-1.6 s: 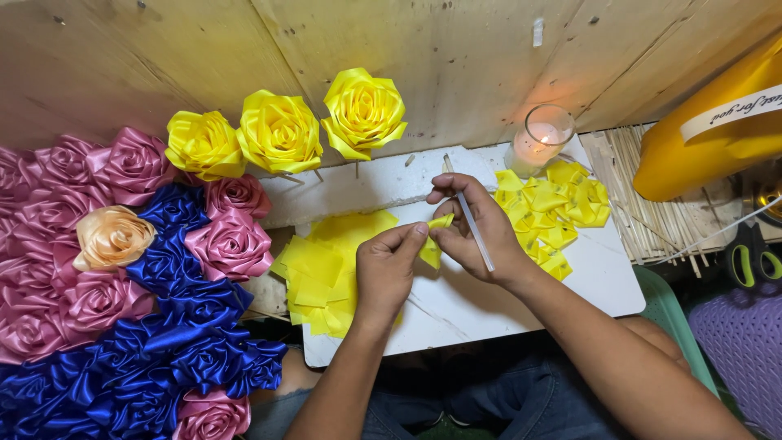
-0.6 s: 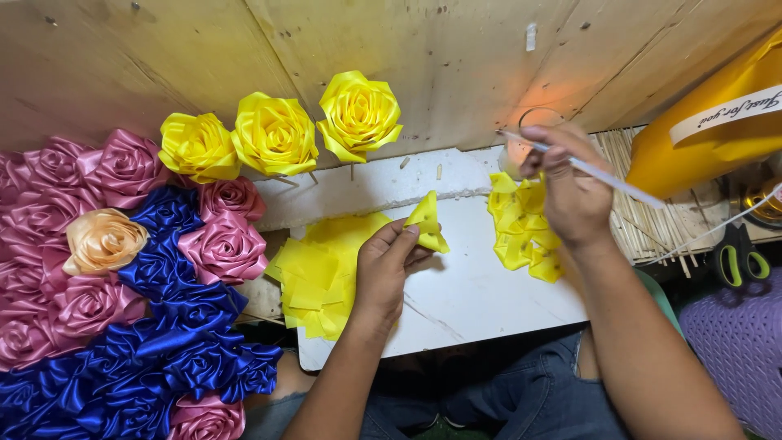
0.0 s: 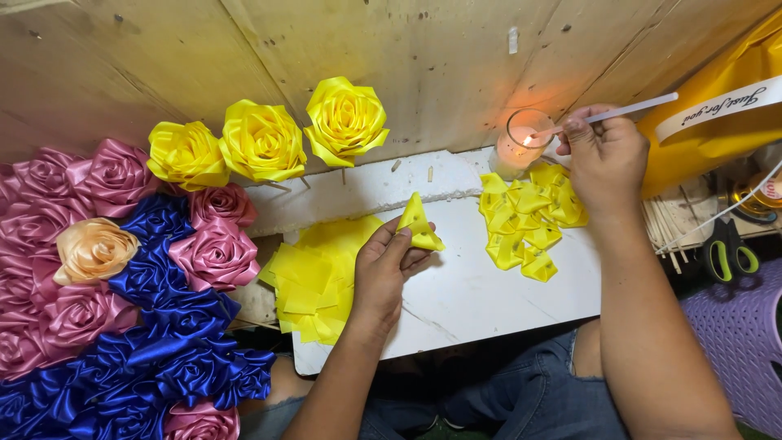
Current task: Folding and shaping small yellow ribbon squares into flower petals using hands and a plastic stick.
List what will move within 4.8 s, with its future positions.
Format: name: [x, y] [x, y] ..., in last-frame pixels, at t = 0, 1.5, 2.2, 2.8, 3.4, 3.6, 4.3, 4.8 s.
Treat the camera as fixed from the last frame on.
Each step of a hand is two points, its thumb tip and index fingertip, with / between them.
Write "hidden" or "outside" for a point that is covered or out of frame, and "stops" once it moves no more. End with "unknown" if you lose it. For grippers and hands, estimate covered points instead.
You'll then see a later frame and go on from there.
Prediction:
translucent plastic glue stick: [604, 116] [616, 111] [490, 188] [481, 211] [479, 214] [473, 222] [509, 199] [457, 253]
folded yellow ribbon petal: [418, 225] [411, 220] [392, 211] stops
left hand: [408, 229]/[414, 215] [415, 233]/[410, 212] [402, 223]/[391, 204] [404, 225]/[392, 204] [406, 226]/[393, 204] [405, 226]/[393, 205] [396, 222]/[384, 203] [402, 229]/[390, 202]
right hand: [574, 114]/[571, 125] [584, 106]/[586, 116] [460, 188]/[459, 188] [430, 216]/[442, 211] [430, 215]/[439, 212] [425, 221]/[432, 217] [484, 174]/[470, 173] [423, 234]/[423, 249]

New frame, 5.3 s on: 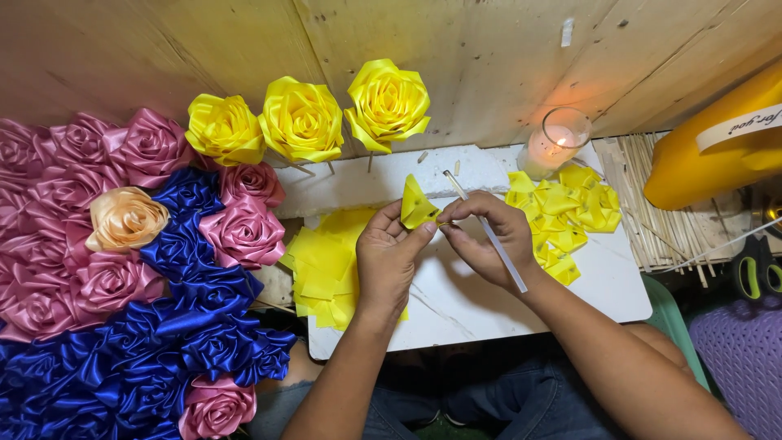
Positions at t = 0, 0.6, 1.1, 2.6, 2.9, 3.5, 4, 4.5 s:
translucent plastic glue stick: [486, 230] [490, 210] [493, 206] [485, 213] [493, 210] [502, 204] [515, 194] [511, 186]
folded yellow ribbon petal: [417, 205] [421, 207] [427, 207] [432, 209] [432, 210] [441, 213] [426, 216] [426, 216]
left hand: [434, 224]/[412, 197] [441, 226]/[417, 194] [445, 230]/[422, 197] [443, 235]/[391, 191] [445, 236]/[394, 189] [452, 238]/[419, 193] [420, 215]/[415, 203] [425, 218]/[420, 205]
right hand: [446, 226]/[454, 218] [441, 227]/[457, 195] [442, 225]/[461, 192] [442, 234]/[456, 196] [453, 218]/[465, 193] [455, 214]/[480, 183] [484, 191]/[472, 172] [482, 195]/[466, 194]

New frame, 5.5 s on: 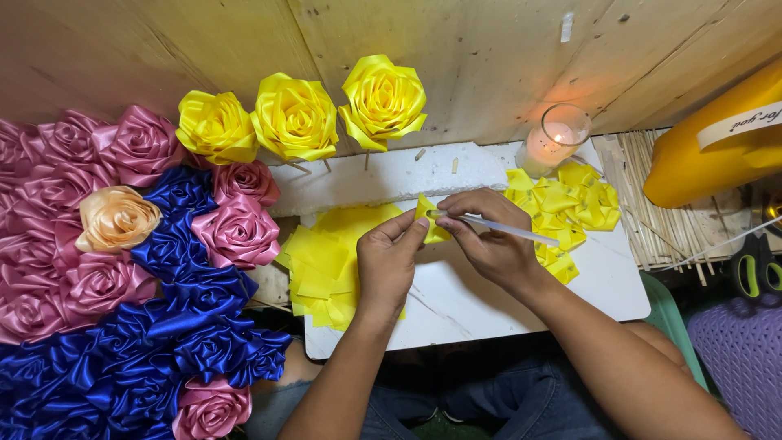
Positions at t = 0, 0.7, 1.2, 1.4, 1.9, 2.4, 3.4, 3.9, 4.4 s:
translucent plastic glue stick: [494, 226] [490, 245] [534, 185] [504, 198] [496, 210] [499, 206] [492, 206] [487, 208] [495, 204]
folded yellow ribbon petal: [430, 221] [431, 222] [438, 233] [446, 239] [448, 251] stops
left hand: [427, 220]/[422, 207] [430, 219]/[426, 207] [433, 227]/[433, 215] [443, 232]/[442, 220] [445, 238]/[444, 219] [445, 239]/[446, 224] [442, 231]/[446, 228] stops
right hand: [442, 215]/[451, 215] [452, 219]/[452, 227] [503, 169]/[489, 166] [459, 214]/[460, 182] [448, 229]/[454, 203] [455, 223]/[457, 199] [449, 234]/[451, 198] [446, 240]/[448, 196] [455, 229]/[457, 191]

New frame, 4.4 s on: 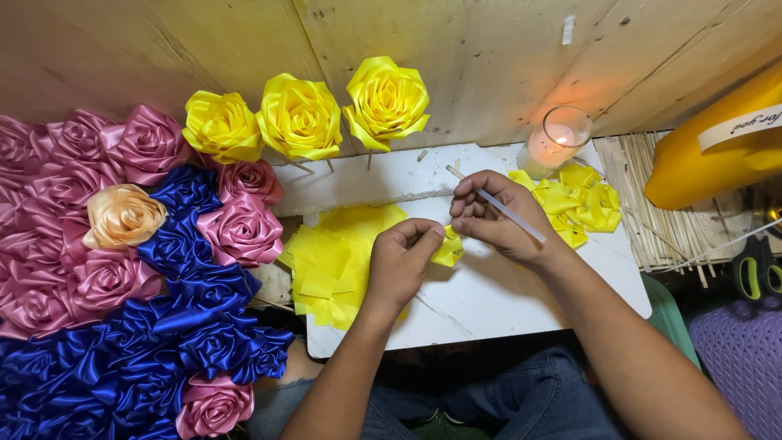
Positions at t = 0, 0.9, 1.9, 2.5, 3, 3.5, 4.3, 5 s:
translucent plastic glue stick: [496, 204] [488, 207] [481, 208] [513, 200] [490, 208] [494, 206] [497, 209] [493, 214]
folded yellow ribbon petal: [448, 247] [443, 238] [443, 244] [441, 239] stops
left hand: [441, 231]/[446, 229] [435, 227]/[441, 227] [438, 227]/[444, 227] [430, 224]/[435, 224] [432, 220]/[437, 218] [431, 223]/[437, 222] [419, 218]/[426, 216] [425, 221]/[431, 219]
right hand: [457, 229]/[458, 192] [448, 234]/[452, 192] [447, 239]/[449, 187] [479, 199]/[483, 173] [449, 230]/[460, 190] [469, 220]/[462, 187] [473, 209]/[467, 194] [455, 218]/[463, 199]

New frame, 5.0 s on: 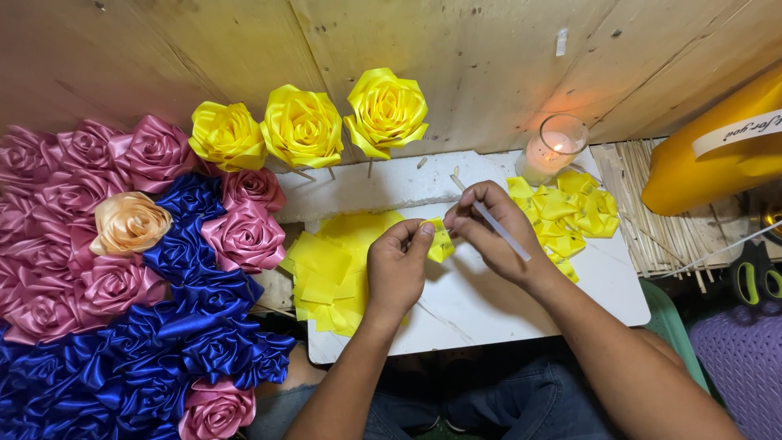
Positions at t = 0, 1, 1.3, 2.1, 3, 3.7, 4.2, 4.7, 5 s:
translucent plastic glue stick: [491, 220] [483, 224] [488, 221] [546, 223] [596, 173] [490, 212] [638, 157] [633, 131] [632, 132]
left hand: [424, 226]/[431, 225] [437, 229]/[439, 228] [434, 229]/[437, 229] [367, 225]/[371, 211] [371, 206]/[377, 198] [459, 235]/[447, 227] [433, 232]/[435, 234] [439, 232]/[438, 247] [437, 232]/[445, 239]
right hand: [454, 224]/[462, 205] [450, 236]/[460, 207] [451, 234]/[460, 205] [528, 213]/[536, 204] [565, 155]/[552, 145] [460, 234]/[471, 199] [617, 144]/[576, 134] [608, 123]/[606, 136] [607, 123]/[605, 134]

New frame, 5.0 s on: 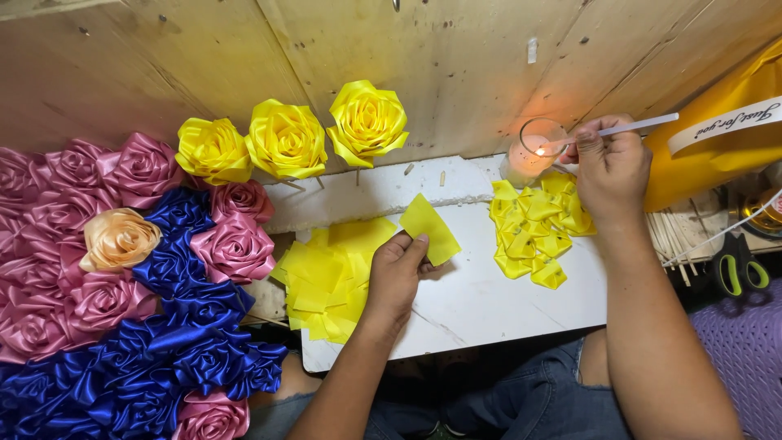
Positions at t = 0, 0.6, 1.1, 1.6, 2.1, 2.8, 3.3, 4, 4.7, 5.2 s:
translucent plastic glue stick: [610, 132] [609, 132] [605, 131] [616, 136] [500, 223] [464, 247] [530, 216] [466, 235] [472, 221] [473, 219]
flat yellow ribbon piece: [429, 229] [426, 227] [425, 227] [418, 226] [409, 220] [410, 222] [398, 219] stops
left hand: [426, 236]/[434, 243] [429, 237]/[436, 226] [430, 238]/[437, 227] [424, 234]/[430, 224] [406, 229]/[411, 245] [408, 230]/[411, 248] [396, 224]/[399, 240] [411, 229]/[410, 244] [430, 229]/[424, 228] [423, 228]/[423, 239]
right hand: [585, 124]/[584, 135] [587, 123]/[586, 136] [583, 125]/[579, 137] [568, 140]/[598, 135] [454, 237]/[452, 232] [434, 254]/[428, 252] [483, 229]/[470, 230] [429, 233]/[441, 224] [435, 227]/[453, 199] [437, 227]/[454, 194]

